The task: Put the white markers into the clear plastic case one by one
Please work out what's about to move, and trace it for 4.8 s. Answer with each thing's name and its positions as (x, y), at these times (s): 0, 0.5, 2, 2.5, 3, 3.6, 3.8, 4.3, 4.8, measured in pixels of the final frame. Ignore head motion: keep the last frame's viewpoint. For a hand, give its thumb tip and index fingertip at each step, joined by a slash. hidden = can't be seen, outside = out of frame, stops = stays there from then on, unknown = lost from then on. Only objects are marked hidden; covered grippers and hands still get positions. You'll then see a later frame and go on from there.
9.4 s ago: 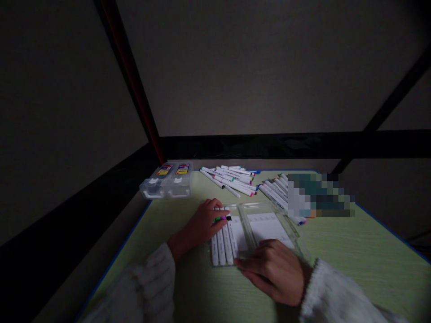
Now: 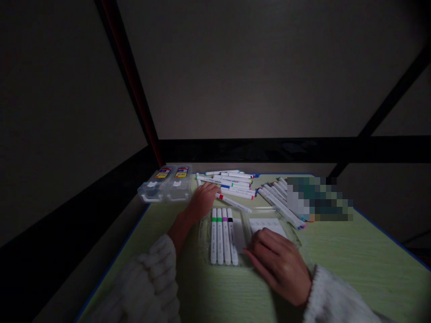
white marker with red band: (233, 204) (235, 206) (238, 217) (237, 217) (238, 220) (238, 229) stops
left hand: (216, 196)/(221, 196) (219, 197)/(223, 198) (225, 201)/(231, 204) (226, 200)/(232, 192) (226, 201)/(233, 198) (232, 207)/(234, 206) (233, 208)/(233, 207) stops
right hand: (250, 249)/(250, 259) (254, 240)/(243, 223) (255, 242)/(238, 232) (250, 244)/(236, 238) (246, 248)/(236, 246) (241, 251)/(238, 257) (240, 253)/(238, 259) (238, 257)/(238, 263) (239, 257)/(240, 266)

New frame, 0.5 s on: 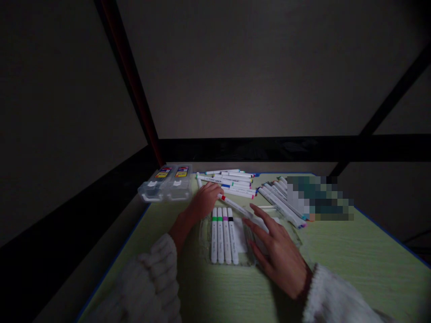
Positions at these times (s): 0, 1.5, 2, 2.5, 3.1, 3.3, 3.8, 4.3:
white marker with red band: (235, 205) (238, 216) (238, 216) (238, 220) (238, 228) stops
left hand: (219, 196)/(224, 197) (225, 200)/(231, 203) (226, 199)/(232, 191) (227, 201)/(233, 197) (233, 206)/(234, 205) (233, 208)/(234, 206) stops
right hand: (255, 240)/(243, 222) (255, 241)/(238, 231) (250, 244)/(236, 237) (246, 247)/(236, 245) (241, 250)/(239, 256) (240, 252)/(238, 258) (239, 256)/(238, 262) (239, 257)/(240, 265)

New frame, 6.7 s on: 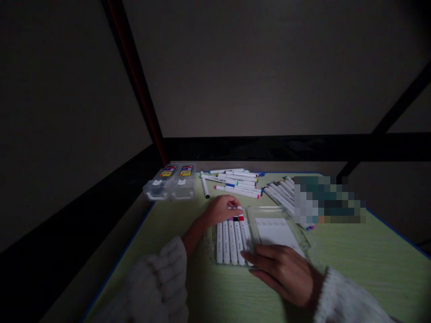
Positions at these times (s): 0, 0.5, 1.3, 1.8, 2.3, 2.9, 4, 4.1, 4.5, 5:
right hand: (252, 267)/(242, 256) (257, 268)/(243, 255) (256, 269)/(247, 265) (256, 270)/(253, 272) (258, 272)/(254, 274) (258, 273)/(250, 269) stops

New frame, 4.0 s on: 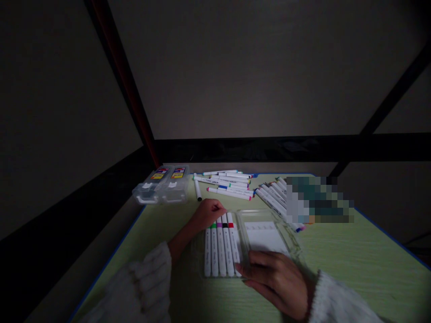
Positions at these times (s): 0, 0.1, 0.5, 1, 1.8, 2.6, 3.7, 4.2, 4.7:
left hand: (226, 211)/(225, 214) (225, 211)/(225, 214) (226, 211)/(224, 215) (226, 211)/(224, 215) (226, 211)/(224, 215) (211, 200)/(214, 196) (209, 205)/(211, 197) stops

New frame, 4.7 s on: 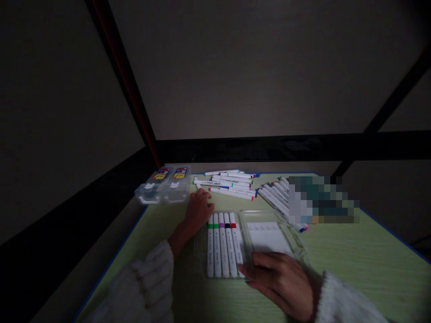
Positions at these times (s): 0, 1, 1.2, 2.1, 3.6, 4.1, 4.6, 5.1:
white marker with dark tip: (199, 187) (201, 189) (203, 187) (205, 185) (209, 181) (216, 182) (223, 185) (227, 191)
left hand: (211, 204)/(212, 200) (211, 199)/(213, 202) (214, 196)/(215, 199) (218, 194)/(215, 196) (212, 185)/(214, 188) (206, 181)/(209, 184) (205, 184)/(209, 185) (206, 186)/(210, 187)

